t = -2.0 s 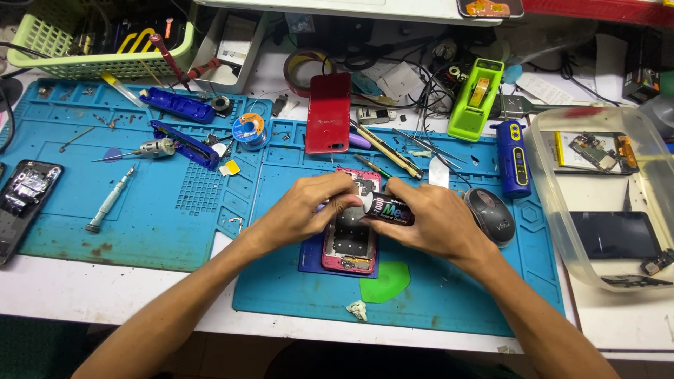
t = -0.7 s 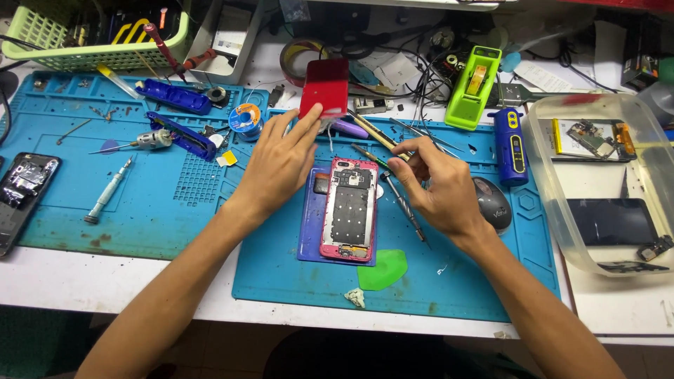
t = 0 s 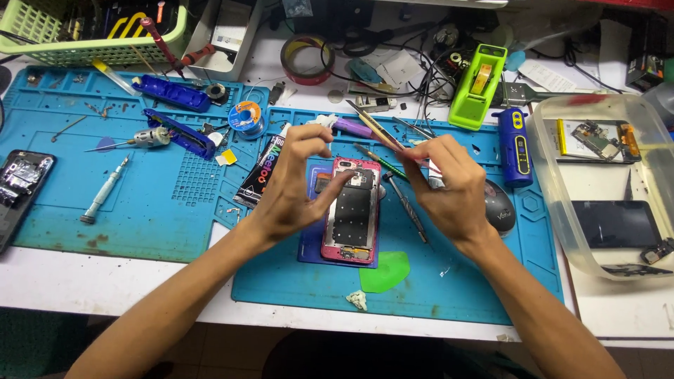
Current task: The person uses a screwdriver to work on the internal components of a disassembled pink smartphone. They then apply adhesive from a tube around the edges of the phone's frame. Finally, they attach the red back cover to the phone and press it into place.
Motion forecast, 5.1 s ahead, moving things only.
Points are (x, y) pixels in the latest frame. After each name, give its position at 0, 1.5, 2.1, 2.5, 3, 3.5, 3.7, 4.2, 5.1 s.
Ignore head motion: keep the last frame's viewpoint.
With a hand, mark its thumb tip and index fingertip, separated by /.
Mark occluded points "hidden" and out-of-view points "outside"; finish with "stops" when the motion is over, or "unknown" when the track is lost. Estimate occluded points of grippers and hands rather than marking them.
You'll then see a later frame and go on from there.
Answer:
red phone back cover: (405, 154) (451, 106) (372, 143) (351, 160) (345, 170) (345, 170) (345, 169) (347, 169) (340, 158)
pink smartphone body: (352, 211) (343, 208) (331, 164) (333, 175) (340, 173) (342, 172) (342, 171) (344, 170) (340, 160)
left hand: (348, 170)/(330, 155) (350, 215)/(347, 160) (275, 114)/(312, 126) (285, 126)/(323, 137) (282, 122)/(323, 133) (293, 126)/(325, 131) (298, 127)/(327, 130) (305, 130)/(329, 129) (318, 144)/(315, 113)
right hand: (404, 161)/(405, 158) (431, 140)/(444, 103) (372, 183)/(387, 123) (351, 197)/(364, 145) (347, 205)/(357, 159) (347, 208)/(358, 161) (347, 207)/(357, 160) (349, 207)/(358, 159) (374, 171)/(371, 149)

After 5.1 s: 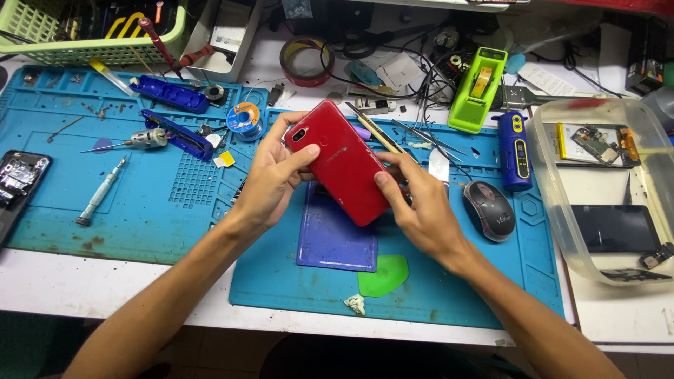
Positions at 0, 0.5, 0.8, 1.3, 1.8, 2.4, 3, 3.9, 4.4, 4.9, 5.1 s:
red phone back cover: (339, 162) (348, 153) (344, 153) (341, 150) (346, 150) (359, 176) (368, 181) (365, 174) (361, 170) stops
pink smartphone body: (339, 164) (348, 155) (344, 156) (341, 152) (343, 159) (354, 189) (364, 196) (363, 195) (360, 192) stops
left hand: (317, 148)/(315, 116) (354, 169)/(361, 158) (352, 166)/(358, 158) (348, 161)/(354, 162) (349, 175)/(318, 130) (341, 173)/(360, 162) (354, 179)/(371, 169) (341, 174)/(363, 163) (337, 173)/(354, 164) stops
right hand: (374, 176)/(371, 153) (388, 160)/(370, 182) (383, 168)/(378, 153) (363, 199)/(331, 177) (382, 194)/(350, 175) (381, 200)/(356, 188) (380, 196)/(357, 184) (395, 179)/(377, 173) (394, 180)/(378, 169) stops

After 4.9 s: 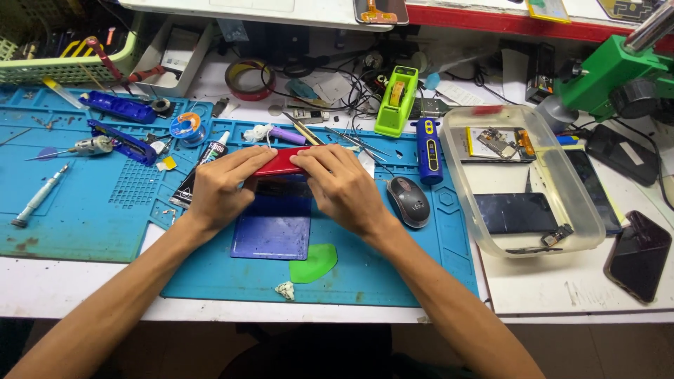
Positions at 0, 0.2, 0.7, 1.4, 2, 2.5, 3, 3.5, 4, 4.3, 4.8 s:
red phone back cover: (280, 162) (279, 165) (279, 163) (439, 127) (544, 152) hidden hidden hidden hidden hidden hidden
pink smartphone body: (280, 182) (281, 185) (281, 182) (438, 138) (535, 170) (515, 177) (510, 185) stops
phone screen with battery and circuit board: (497, 143) (497, 143) (497, 143) (497, 143) (497, 143) (497, 143) (497, 143) (506, 141) (522, 129) (526, 115) (354, 142)
silver phone frame with black rim: hidden hidden hidden hidden hidden hidden hidden hidden hidden (523, 138) (352, 164)
left hand: (261, 168)/(274, 154) (263, 169)/(277, 157) (264, 169)/(278, 156) (418, 145)/(423, 132) (503, 159)/(512, 155) (480, 156)/(498, 143) (491, 152)/(497, 123) (472, 170)/(494, 126) (486, 165)/(508, 111) (477, 154)/(509, 93) (309, 173)/(342, 112)
right hand: (309, 173)/(292, 158) (313, 173)/(292, 160) (313, 168)/(293, 158) (470, 129)/(477, 107) (552, 164)/(553, 150) (533, 171)/(534, 160) (556, 154)/(553, 144) (540, 141)/(540, 130) (562, 125)/(557, 125) (582, 106)/(574, 109) (403, 124)/(400, 116)

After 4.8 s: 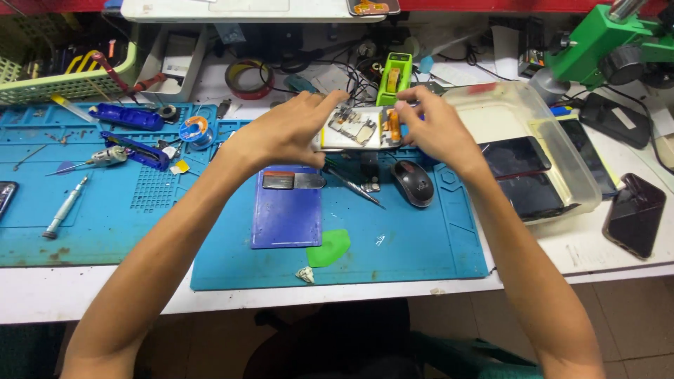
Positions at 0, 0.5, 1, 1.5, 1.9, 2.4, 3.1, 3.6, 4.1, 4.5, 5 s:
phone screen with battery and circuit board: (356, 127) (293, 172) (283, 185) (295, 180) (294, 178) (293, 181) (278, 225) (284, 229) stops
silver phone frame with black rim: (356, 148) (296, 193) (283, 205) (296, 200) (293, 197) (290, 201) (289, 178) (285, 181) (291, 175) (288, 175) (285, 179)
left hand: (316, 160)/(342, 100) (260, 199)/(283, 143) (247, 207)/(273, 159) (271, 206)/(288, 155) (280, 203)/(295, 153) (279, 207)/(296, 149) (272, 193)/(285, 141) (272, 201)/(286, 148) (277, 199)/(288, 151) stops
right hand: (401, 106)/(397, 98) (331, 143)/(331, 156) (339, 184)/(333, 154) (343, 158)/(344, 144) (300, 209)/(299, 163) (305, 209)/(297, 162) (295, 256)/(288, 203) (312, 199)/(313, 182) (289, 262)/(281, 211) (299, 197)/(298, 176) (335, 152)/(325, 149)

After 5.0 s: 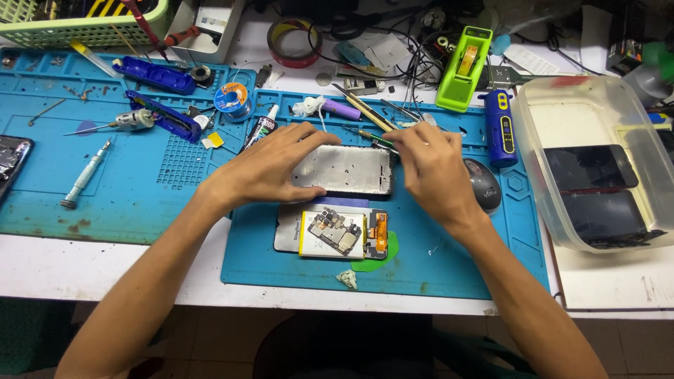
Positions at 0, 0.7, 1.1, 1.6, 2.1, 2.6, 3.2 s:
slim metal hand tool: hidden hidden (398, 159) (404, 137) (394, 131) (379, 174) (380, 174)
right hand: (398, 144)/(385, 139) (415, 146)/(408, 144) (407, 172)/(404, 159) (406, 144)/(409, 137) (404, 150)/(408, 117) (386, 186)/(378, 170) (386, 186)/(379, 169)

